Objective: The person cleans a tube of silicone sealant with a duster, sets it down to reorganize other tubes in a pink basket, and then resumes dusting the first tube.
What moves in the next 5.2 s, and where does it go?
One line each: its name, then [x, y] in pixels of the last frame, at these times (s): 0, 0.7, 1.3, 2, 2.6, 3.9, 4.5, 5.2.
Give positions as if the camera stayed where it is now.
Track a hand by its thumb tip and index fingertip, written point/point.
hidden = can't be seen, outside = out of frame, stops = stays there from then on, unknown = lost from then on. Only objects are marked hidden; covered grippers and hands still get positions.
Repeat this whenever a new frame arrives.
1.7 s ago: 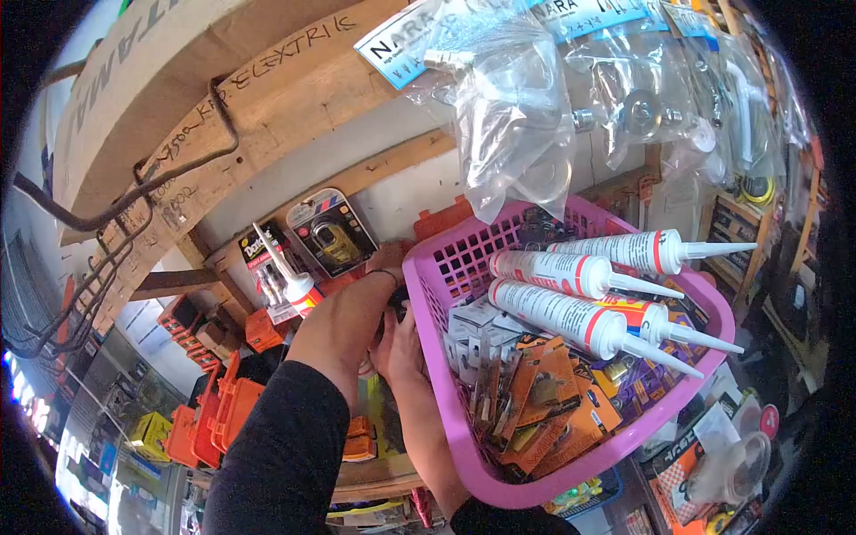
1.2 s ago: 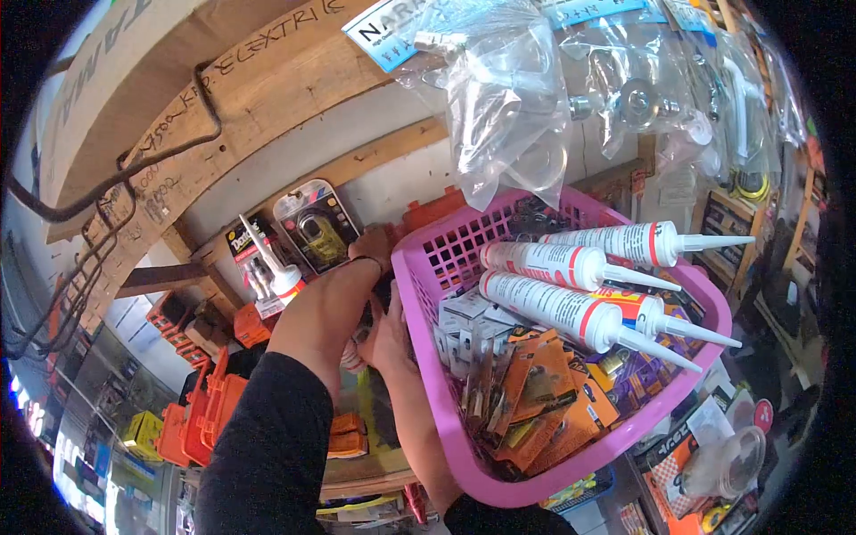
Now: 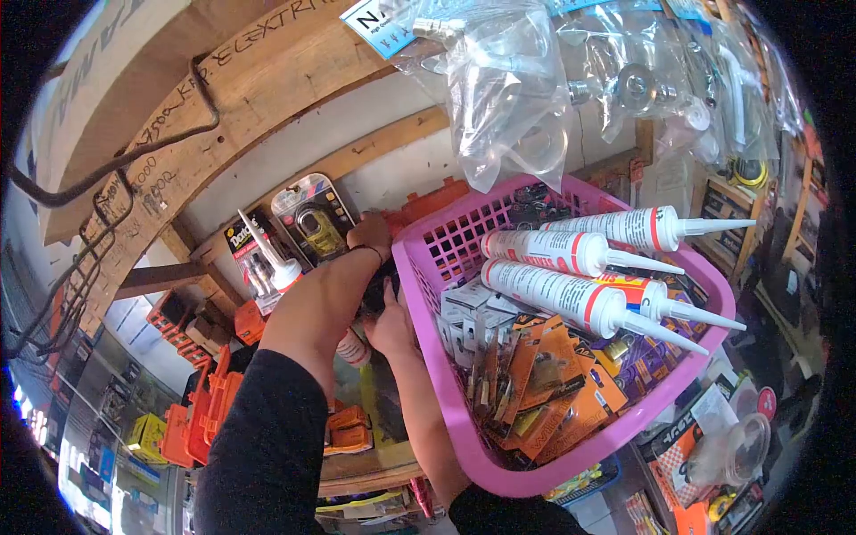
white and red silicone sealant tube: [288, 280] [288, 280] [321, 286] [329, 280] [330, 275] [332, 283] stops
left hand: [383, 230]/[375, 219] [362, 270]/[355, 256] [322, 325]/[280, 289] [352, 306]/[330, 304] [354, 301]/[342, 299] [289, 353]/[298, 327] [521, 329]/[511, 286] [522, 325]/[508, 294]
right hand: [367, 318]/[392, 276] [354, 316]/[374, 294] [347, 327]/[359, 298] [360, 333]/[369, 317] [361, 331]/[368, 321] [365, 335]/[374, 331] outside [589, 322]/[612, 290]

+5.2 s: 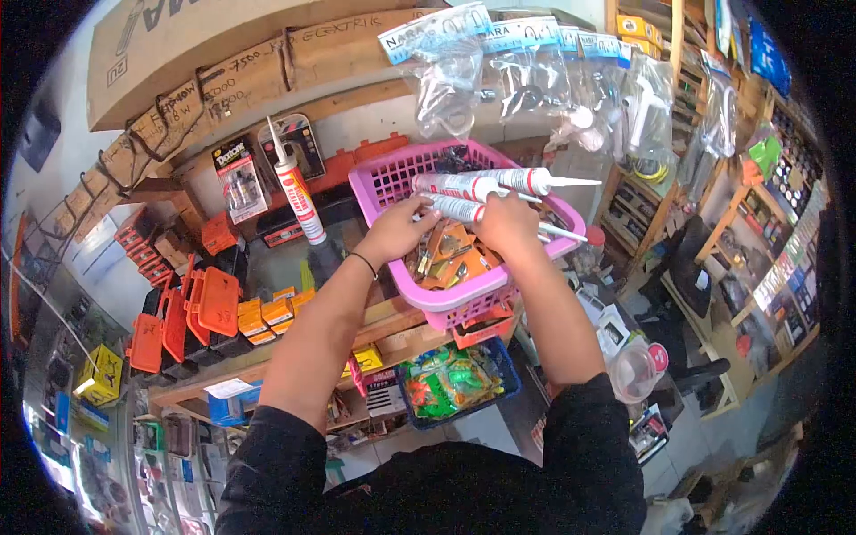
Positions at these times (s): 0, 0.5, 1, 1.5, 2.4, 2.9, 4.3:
white and red silicone sealant tube: [461, 186] [454, 190] [423, 178] [455, 210] [334, 439] [309, 443] [300, 439]
black feather duster with pink handle: [357, 374] [357, 374] [357, 374] [357, 374] [357, 374] [352, 377] [394, 391]
left hand: [438, 215]/[430, 202] [436, 221]/[428, 201] [399, 219]/[399, 200] [326, 437]/[325, 430] [330, 471]/[318, 452] [303, 460]/[299, 444] [255, 448]/[287, 430]
right hand: [479, 222]/[496, 207] [474, 216]/[503, 210] [463, 207]/[493, 192] [484, 237]/[502, 194] [307, 434]/[300, 421] [345, 370]/[351, 383] [435, 438]/[445, 448]

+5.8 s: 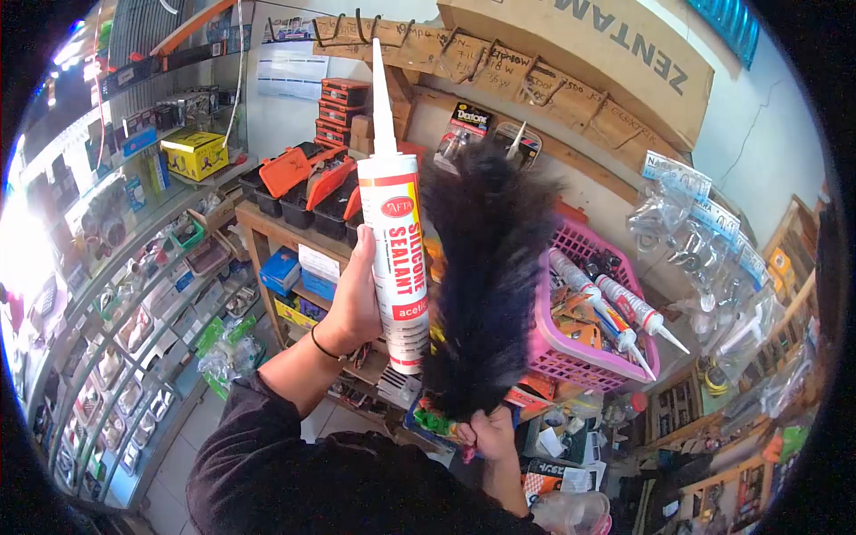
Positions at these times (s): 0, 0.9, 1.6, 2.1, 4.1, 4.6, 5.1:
white and red silicone sealant tube: [399, 254] [363, 184] [397, 262] [387, 176] [323, 205] [323, 210] [328, 255]
black feather duster with pink handle: [484, 281] [413, 302] [492, 277] [406, 297] [367, 302] [379, 303] [422, 285]
left hand: [368, 242]/[417, 230] [351, 241]/[399, 240] [375, 256]/[413, 246] [374, 223]/[411, 211] [315, 241]/[345, 236] [310, 239]/[345, 233] [301, 240]/[336, 244]
right hand: [467, 414]/[460, 419] [451, 408]/[466, 432] [476, 394]/[473, 417] [449, 393]/[457, 417] [407, 387]/[417, 411] [412, 389]/[423, 413] [416, 386]/[426, 410]

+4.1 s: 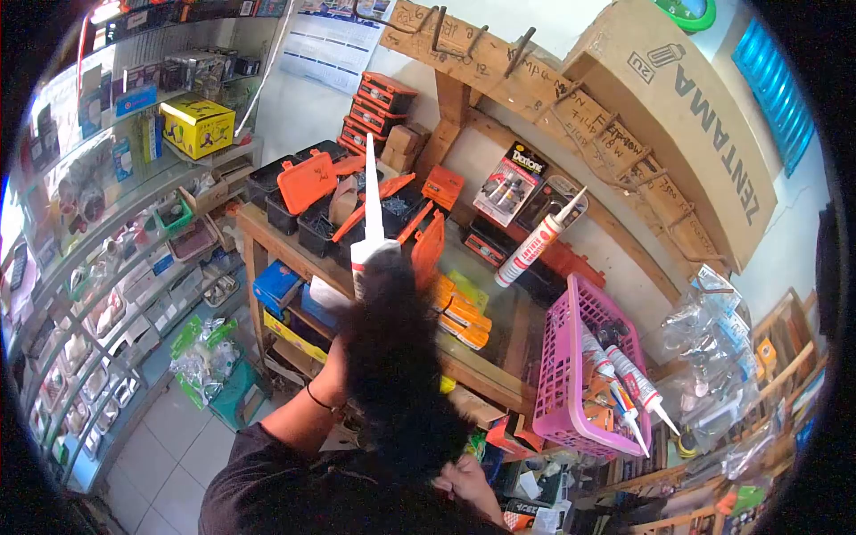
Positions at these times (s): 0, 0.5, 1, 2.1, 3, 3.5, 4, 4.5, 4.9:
white and red silicone sealant tube: [373, 259] [376, 270] [377, 331] [369, 334] [361, 333] [360, 273] [360, 320] [346, 327] [348, 292]
black feather duster with pink handle: [399, 368] [412, 370] [464, 358] [427, 363] [437, 358] [372, 398] [343, 404] [396, 375] [357, 405]
left hand: [361, 308]/[395, 303] [357, 309]/[400, 304] [345, 307]/[386, 315] [351, 325]/[380, 320] [342, 319]/[379, 317] [359, 327]/[385, 328] [328, 308]/[376, 313] [332, 327]/[379, 323] [346, 331]/[389, 321]
right hand: [438, 463]/[445, 485] [443, 464]/[451, 487] [449, 464]/[455, 484] [436, 466]/[449, 488] [436, 459]/[445, 485] [435, 465]/[443, 487] [423, 474]/[444, 492] [423, 483]/[433, 503] [424, 482]/[435, 502]

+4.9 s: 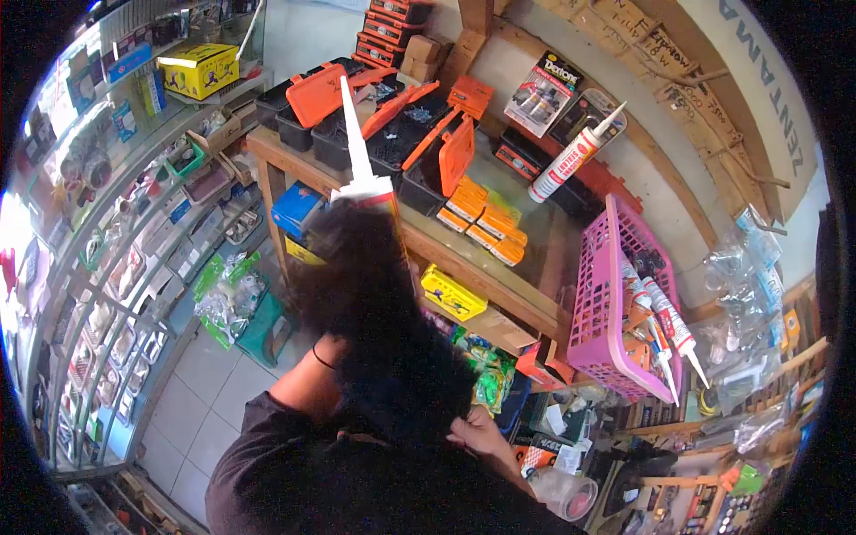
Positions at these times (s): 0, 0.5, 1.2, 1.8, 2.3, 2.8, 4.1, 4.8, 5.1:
white and red silicone sealant tube: [366, 195] [432, 194] [480, 263] [492, 298] [508, 223] [512, 225] [491, 313] [477, 229] [474, 221]
black feather duster with pink handle: [381, 328] [428, 329] [505, 310] [531, 316] [516, 323] [455, 337] [529, 315] [444, 338] [430, 330]
left hand: [364, 240]/[415, 227] [449, 307]/[452, 274] [477, 274]/[508, 269] [486, 281]/[519, 278] [488, 273]/[530, 275] [500, 307]/[519, 285] [461, 287]/[513, 289] [449, 299]/[492, 280] [465, 318]/[490, 309]
right hand: [452, 414]/[462, 437] [469, 433]/[474, 446] [507, 415]/[501, 379] [514, 425]/[508, 396] [536, 418]/[525, 387] [502, 423]/[503, 389] [515, 417]/[513, 387] [505, 417]/[503, 388] [496, 414]/[498, 387]

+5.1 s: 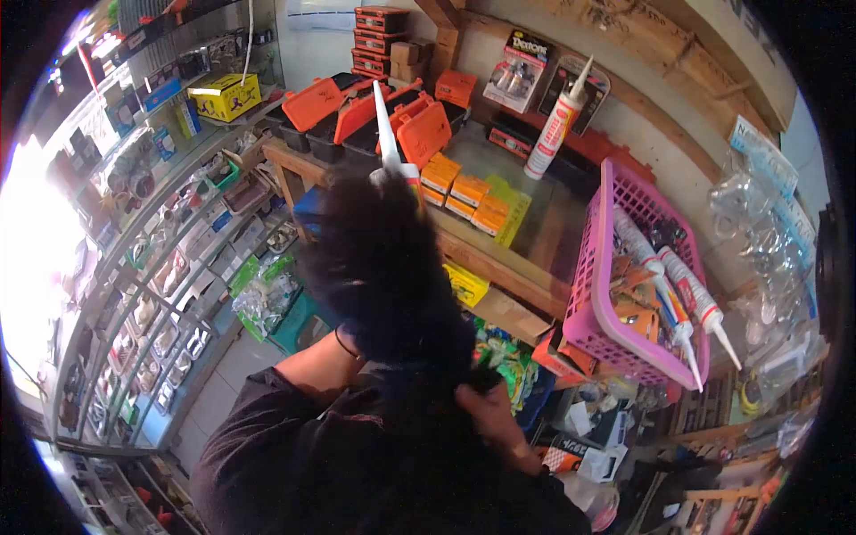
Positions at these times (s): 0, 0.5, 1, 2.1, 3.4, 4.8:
white and red silicone sealant tube: [396, 171] [413, 158] [405, 274] [421, 195] [347, 228] [361, 245]
black feather duster with pink handle: [391, 288] [418, 284] [467, 281] [444, 290] [415, 249] [415, 266]
left hand: [396, 260]/[430, 256] [405, 252]/[438, 242] [384, 263]/[421, 258] [405, 258]/[458, 253] [331, 208]/[379, 202] [346, 233]/[386, 226]
right hand: [460, 380]/[469, 354] [460, 381]/[458, 359] [464, 378]/[468, 357] [473, 390]/[477, 368] [416, 346]/[429, 324] [427, 354]/[430, 336]

